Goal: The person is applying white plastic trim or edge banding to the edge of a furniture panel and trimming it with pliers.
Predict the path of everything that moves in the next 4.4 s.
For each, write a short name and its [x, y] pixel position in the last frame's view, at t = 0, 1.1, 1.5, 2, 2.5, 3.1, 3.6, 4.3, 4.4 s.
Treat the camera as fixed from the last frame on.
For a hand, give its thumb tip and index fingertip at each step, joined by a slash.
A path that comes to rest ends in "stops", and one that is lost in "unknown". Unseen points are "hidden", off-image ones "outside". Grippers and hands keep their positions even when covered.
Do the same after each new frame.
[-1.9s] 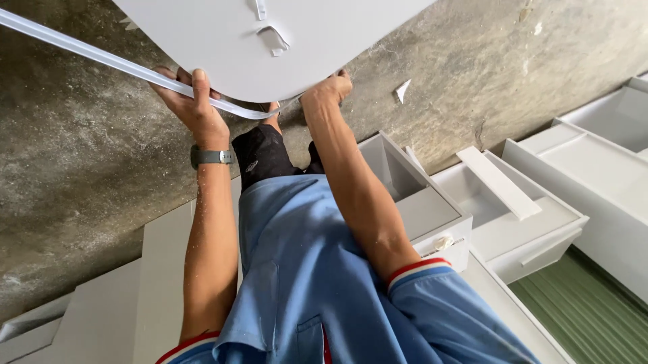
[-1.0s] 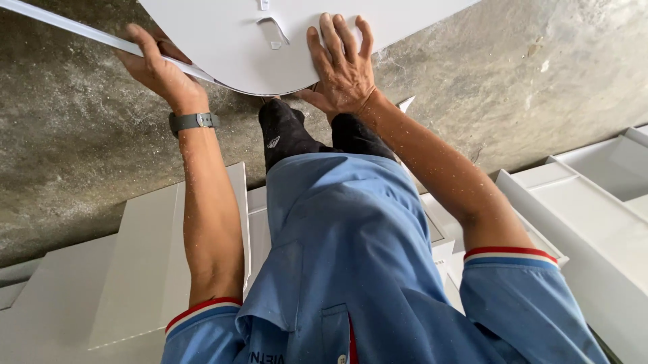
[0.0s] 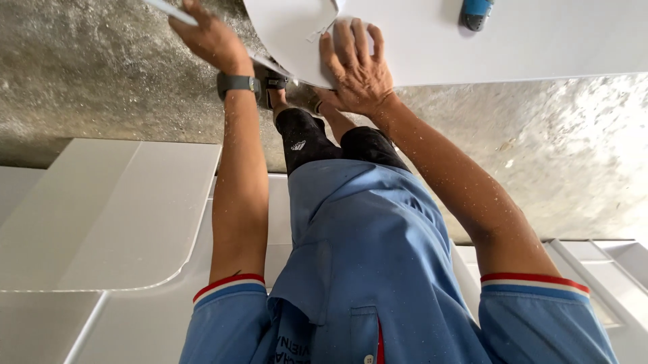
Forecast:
long white plastic trim strip: [177, 14] [224, 49] [186, 28] [198, 23] [204, 32] [186, 48] [126, 41] [98, 14] [88, 2]
left hand: [186, 3]/[179, 8] [191, 20]/outside [189, 19]/outside [193, 9]/outside [211, 28]/[194, 2] [206, 47]/[185, 26] [200, 52]/[186, 42] [206, 42]/[187, 27] [209, 39]/[188, 23]
right hand: [312, 94]/[326, 36] [324, 75]/[326, 23] [443, 87]/[445, 78] [344, 103]/[360, 75] [318, 80]/[335, 56] [302, 115]/[324, 70] [278, 94]/[283, 47] [292, 112]/[289, 58] [288, 112]/[298, 67]

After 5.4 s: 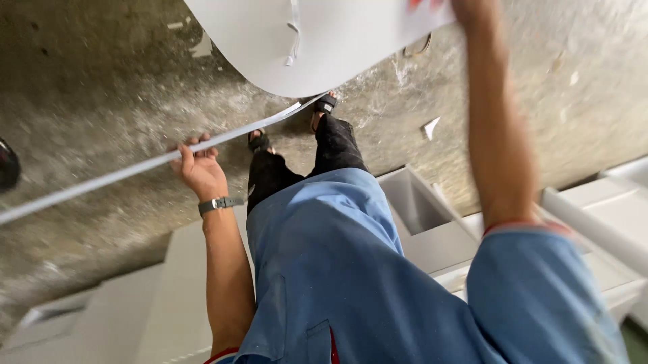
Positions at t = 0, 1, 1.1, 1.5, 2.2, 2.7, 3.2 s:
long white plastic trim strip: [162, 160] [178, 156] [178, 158] [181, 161] [186, 164] [191, 170] [201, 162]
orange and blue pliers: [425, 4] [301, 213] [299, 210] [287, 188] [263, 162] [269, 178] [288, 189]
left hand: [178, 144]/[176, 141] [163, 155]/[175, 146] [164, 157]/[176, 149] [169, 160]/[182, 151] [176, 162]/[188, 154] [188, 165]/[197, 158] [186, 163]/[201, 156]
right hand: outside/[428, 1] [280, 175]/[270, 164] [278, 173]/[268, 160] [262, 159]/[251, 148] [239, 132]/[230, 127] [249, 143]/[238, 131] [282, 151]/[251, 155]

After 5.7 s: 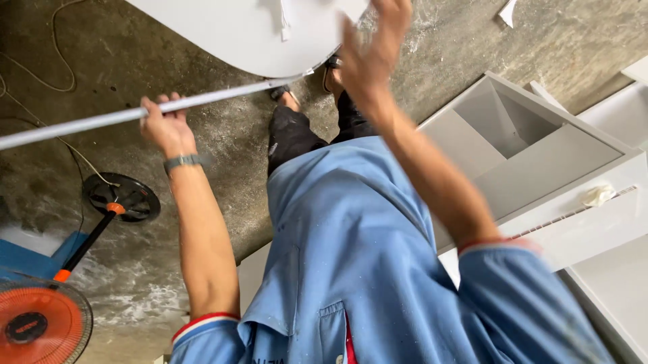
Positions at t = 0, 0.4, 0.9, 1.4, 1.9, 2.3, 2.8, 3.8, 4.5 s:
long white plastic trim strip: [152, 110] [160, 145] [174, 160] [165, 158] [161, 157] [160, 158] [159, 157] [152, 152] [148, 144]
left hand: [146, 102]/[147, 93] [157, 138]/[160, 135] [184, 151]/[186, 148] [178, 149]/[179, 146] [174, 148]/[175, 145] [174, 148]/[176, 144] [172, 148]/[174, 144] [165, 143]/[167, 139] [158, 134]/[161, 132]

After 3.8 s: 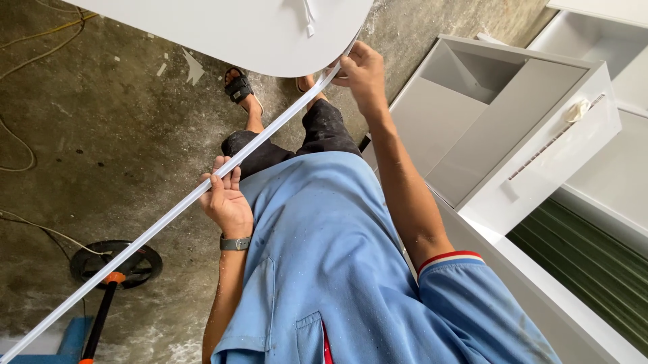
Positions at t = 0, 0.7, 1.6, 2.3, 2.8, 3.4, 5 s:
long white plastic trim strip: [202, 188] [196, 182] [167, 108] [151, 79] [152, 83] [161, 109] [147, 125]
orange and blue pliers: hidden hidden hidden outside outside [367, 69] outside
left hand: [213, 175]/[212, 172] [203, 169]/[204, 166] [250, 77]/[245, 66] [260, 56]/[258, 59] [262, 59]/[257, 59] [245, 76]/[246, 73] [236, 73]/[240, 74]
right hand: [343, 54]/[339, 44] [350, 48]/[350, 29] [327, 51]/[368, 23] [364, 35]/[397, 1] unknown

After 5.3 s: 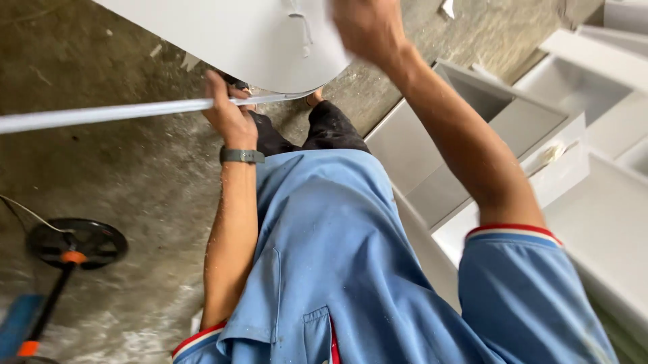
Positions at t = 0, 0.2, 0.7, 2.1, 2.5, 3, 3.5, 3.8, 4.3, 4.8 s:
long white plastic trim strip: [157, 108] [170, 97] [180, 118] [196, 124] [230, 100] [187, 126] [228, 97] [221, 96] [202, 118] [223, 112]
left hand: [210, 72]/[225, 76] [198, 70]/[221, 75] [191, 96]/[210, 82] [254, 92]/[248, 89] [252, 92]/[246, 84] [255, 94]/[247, 87] [253, 91]/[244, 78] [256, 89]/[248, 83] [247, 98]/[237, 91] [255, 100]/[242, 96]

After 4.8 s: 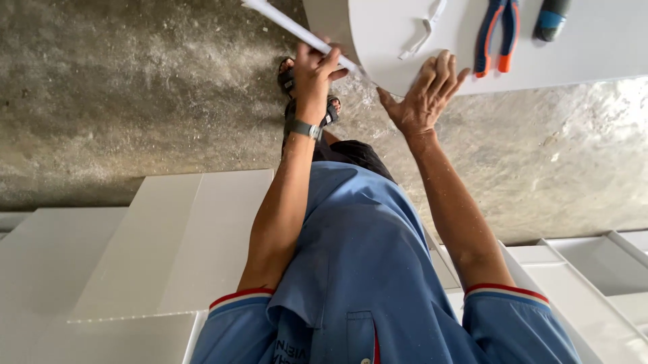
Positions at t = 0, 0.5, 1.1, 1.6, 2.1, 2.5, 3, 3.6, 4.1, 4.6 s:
long white plastic trim strip: [302, 33] [211, 44] [231, 98] [264, 108] [270, 102] [276, 100] [278, 97] [283, 92] [283, 89] [287, 81]
orange and blue pliers: [498, 27] [498, 27] [445, 60] [379, 69] [357, 69] [357, 64] [357, 65] [360, 70] [359, 61] [363, 63]
left hand: [336, 52]/[326, 41] [324, 78]/[317, 71] [310, 89]/[308, 87] [310, 97]/[305, 97] [311, 97]/[305, 92] [311, 94]/[306, 91] [308, 92]/[305, 88] [312, 88]/[306, 83] [311, 86]/[305, 81] [314, 81]/[307, 75]
right hand: [380, 87]/[431, 57] [459, 59]/[506, 31] [491, 81]/[468, 65] [429, 42]/[428, 50] [400, 34]/[378, 32] [401, 27]/[388, 32] [391, 24]/[393, 21] [396, 22]/[400, 25] [407, 26]/[392, 27] [402, 23]/[398, 27]

